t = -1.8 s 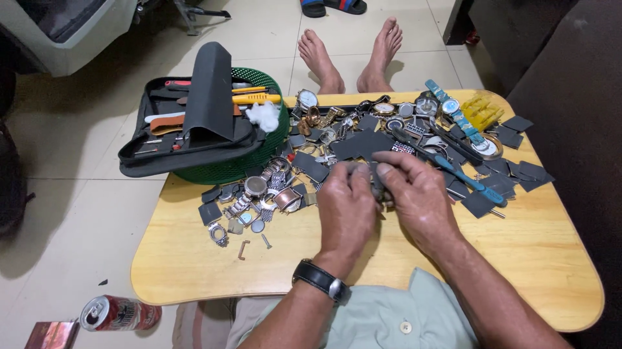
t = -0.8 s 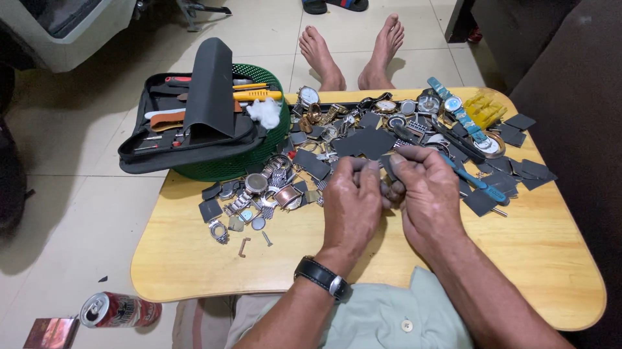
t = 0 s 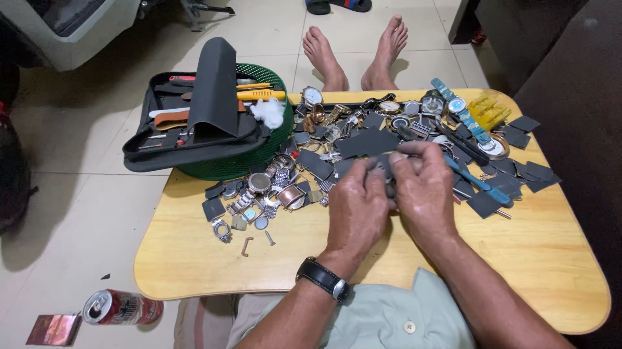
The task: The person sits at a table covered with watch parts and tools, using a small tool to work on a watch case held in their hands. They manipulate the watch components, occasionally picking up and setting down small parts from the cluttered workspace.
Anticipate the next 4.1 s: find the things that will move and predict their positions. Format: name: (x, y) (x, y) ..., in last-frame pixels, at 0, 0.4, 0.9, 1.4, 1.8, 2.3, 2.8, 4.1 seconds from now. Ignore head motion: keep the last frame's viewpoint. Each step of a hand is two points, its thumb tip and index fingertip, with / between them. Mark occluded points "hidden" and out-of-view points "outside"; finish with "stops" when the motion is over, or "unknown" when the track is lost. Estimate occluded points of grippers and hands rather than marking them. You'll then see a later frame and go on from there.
silver square watch case: (382, 173) (379, 170) (376, 174) hidden hidden hidden hidden (389, 183)
left hand: (378, 173)/(382, 163) (373, 175)/(378, 162) (363, 168)/(367, 161) (365, 165)/(370, 163) (373, 164)/(381, 166) (380, 166)/(385, 166) (364, 162)/(372, 162) (375, 168)/(377, 169)
right hand: (397, 158)/(403, 146) (396, 158)/(402, 149) (380, 168)/(389, 156) (384, 161)/(396, 154) (396, 162)/(404, 153) (400, 166)/(406, 156) (381, 159)/(380, 142) (397, 159)/(406, 150)

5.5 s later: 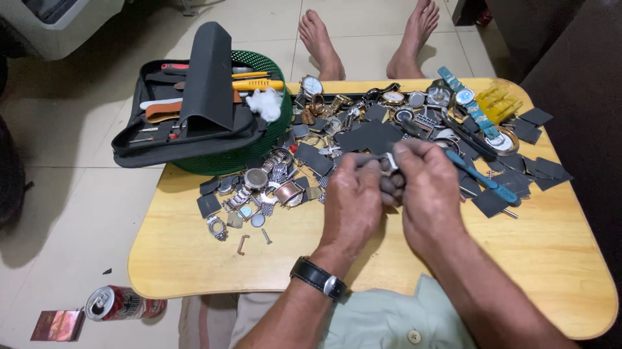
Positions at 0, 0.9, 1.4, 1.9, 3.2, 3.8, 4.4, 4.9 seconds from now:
silver square watch case: (387, 164) (377, 171) (368, 162) (375, 160) (303, 155) (359, 160) (367, 155) (354, 164)
small dark sandpaper piece: (396, 157) (377, 154) (376, 156) (384, 151) (338, 139) hidden hidden hidden
blue toothbrush: (462, 164) (462, 164) (462, 164) (462, 164) (462, 164) (454, 151) (393, 184) (397, 175)
left hand: (373, 165)/(380, 161) (364, 161)/(370, 160) (354, 159)/(362, 155) (374, 172)/(379, 156) (294, 162)/(293, 143) (355, 166)/(355, 154) (358, 169)/(369, 166) (344, 158)/(349, 156)
right hand: (401, 146)/(403, 141) (388, 155)/(393, 146) (385, 156)/(390, 146) (392, 150)/(399, 138) (346, 144)/(346, 127) (436, 141)/(444, 128) (384, 178)/(388, 172) (383, 168)/(383, 168)

